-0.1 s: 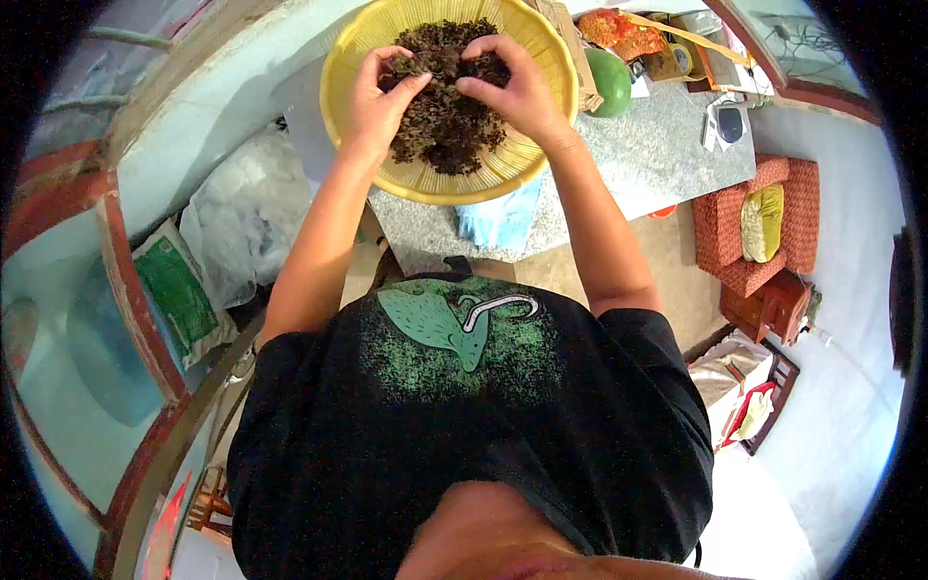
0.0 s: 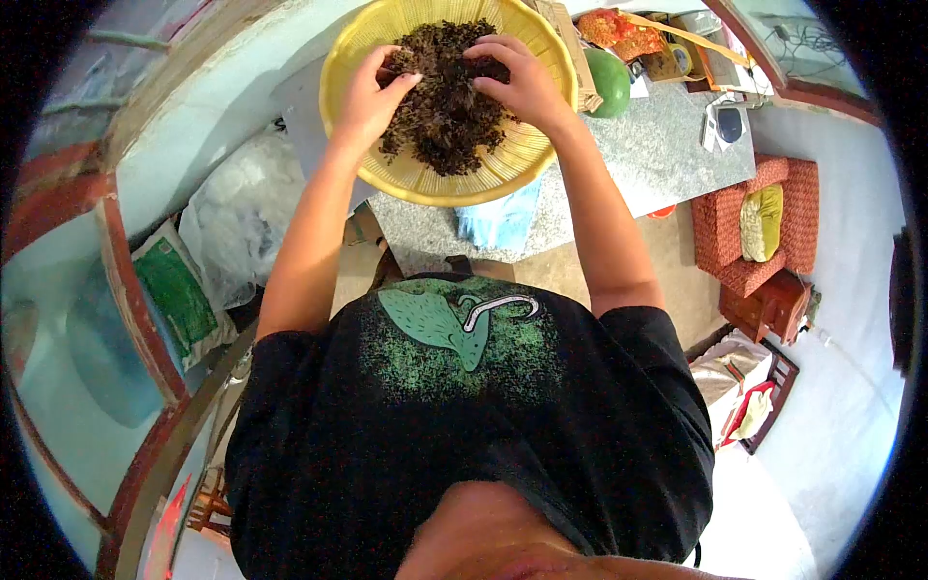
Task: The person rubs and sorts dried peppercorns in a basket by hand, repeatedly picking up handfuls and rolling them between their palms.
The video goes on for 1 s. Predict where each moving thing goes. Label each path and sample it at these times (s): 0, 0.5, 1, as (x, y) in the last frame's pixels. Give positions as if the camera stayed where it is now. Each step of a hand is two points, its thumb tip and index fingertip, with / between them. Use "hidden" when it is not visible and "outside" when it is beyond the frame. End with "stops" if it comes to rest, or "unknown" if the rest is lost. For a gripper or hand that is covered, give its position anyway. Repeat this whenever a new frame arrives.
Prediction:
dark dried peppercorns: (442, 87) (439, 52) (414, 68)
left hand: (419, 75)/(407, 53) (427, 24)/(421, 22) (392, 52)/(421, 36)
right hand: (477, 80)/(473, 49) (429, 55)/(442, 28) (421, 60)/(424, 21)

